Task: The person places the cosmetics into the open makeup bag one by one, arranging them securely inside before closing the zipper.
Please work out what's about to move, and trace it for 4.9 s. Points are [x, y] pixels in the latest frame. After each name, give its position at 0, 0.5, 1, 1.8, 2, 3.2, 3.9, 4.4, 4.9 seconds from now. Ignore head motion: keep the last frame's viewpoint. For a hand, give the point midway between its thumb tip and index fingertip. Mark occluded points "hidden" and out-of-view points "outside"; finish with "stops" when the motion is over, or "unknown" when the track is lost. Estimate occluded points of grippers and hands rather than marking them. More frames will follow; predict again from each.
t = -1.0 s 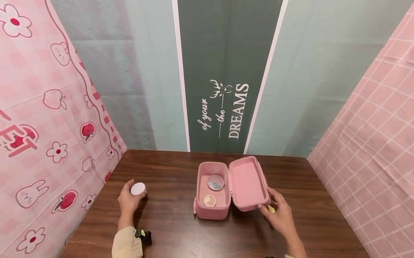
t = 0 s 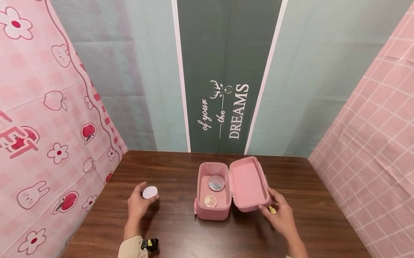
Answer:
small round lavender jar: [150, 193] [155, 192] [164, 188] [183, 179] [187, 180] [213, 179] [219, 184] [222, 187] [223, 188]
left hand: [153, 192] [159, 191] [169, 187] [189, 180] [193, 181] [218, 182] [223, 186] [225, 190] [227, 193]

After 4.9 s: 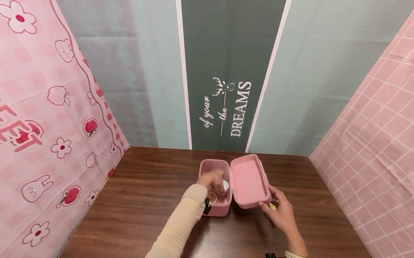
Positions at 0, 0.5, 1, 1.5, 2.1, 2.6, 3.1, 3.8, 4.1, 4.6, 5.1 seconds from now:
small round lavender jar: [224, 186] [222, 190] [221, 191] [221, 191] [221, 191] [218, 190] [216, 191] stops
left hand: [228, 190] [225, 186] [225, 179] [206, 170] [203, 175] [198, 186] [197, 194] [188, 179] [191, 180] [192, 185] [194, 199]
right hand: [270, 197] [269, 197] [270, 198] [271, 204] [271, 200] [267, 179] [262, 171] [247, 198] [240, 203] [245, 198] [246, 186]

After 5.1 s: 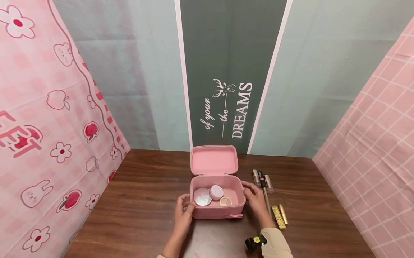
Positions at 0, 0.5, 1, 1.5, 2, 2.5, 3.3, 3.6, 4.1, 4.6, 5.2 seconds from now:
left hand: [195, 202] [196, 204] [193, 189] [194, 189] [198, 201] [201, 206] [179, 179] [177, 173] [176, 177] [174, 194] [177, 200]
right hand: [248, 188] [247, 186] [253, 195] [249, 198] [251, 188] [250, 184] [247, 196] [244, 198] [244, 196] [243, 187] [243, 186]

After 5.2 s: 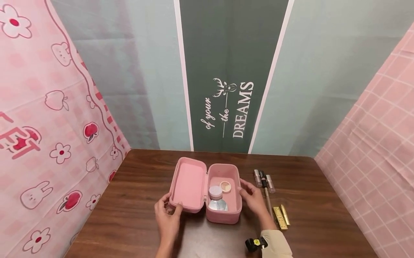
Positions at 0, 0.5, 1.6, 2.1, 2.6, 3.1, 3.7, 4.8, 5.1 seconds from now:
gold rectangular cosmetic box: [280, 218] hidden [278, 215] [279, 216] [277, 214] [278, 208] [278, 201] [249, 182] [241, 181]
right hand: [244, 186] [251, 200] [284, 213] [285, 219] [284, 220] [286, 212] [288, 205] [258, 184] [250, 182]

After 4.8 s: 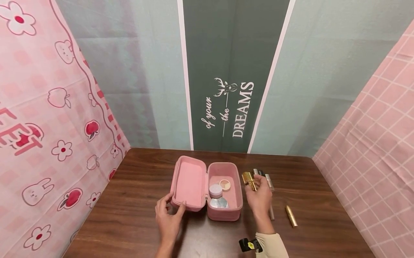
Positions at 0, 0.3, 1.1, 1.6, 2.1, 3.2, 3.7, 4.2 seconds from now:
gold rectangular cosmetic box: [249, 181] [242, 180] [236, 192] [232, 201] stops
slim rose-brown cosmetic pencil: [271, 211] [271, 211] [271, 211] [271, 211] [271, 211] [271, 211] [271, 211] [271, 201]
right hand: [258, 183] [250, 181] [241, 182] [240, 186] [234, 192] [262, 201] [272, 202] [279, 209]

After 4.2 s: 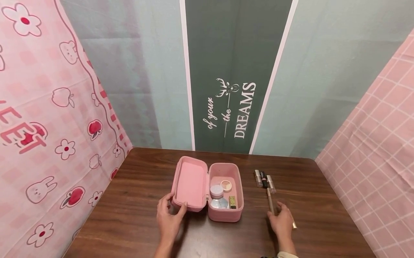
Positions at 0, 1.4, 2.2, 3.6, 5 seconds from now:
slim rose-brown cosmetic pencil: [270, 202] [267, 201] [257, 187] [238, 181] [225, 193]
right hand: [280, 211] [277, 208] [265, 196] [245, 181] [242, 194]

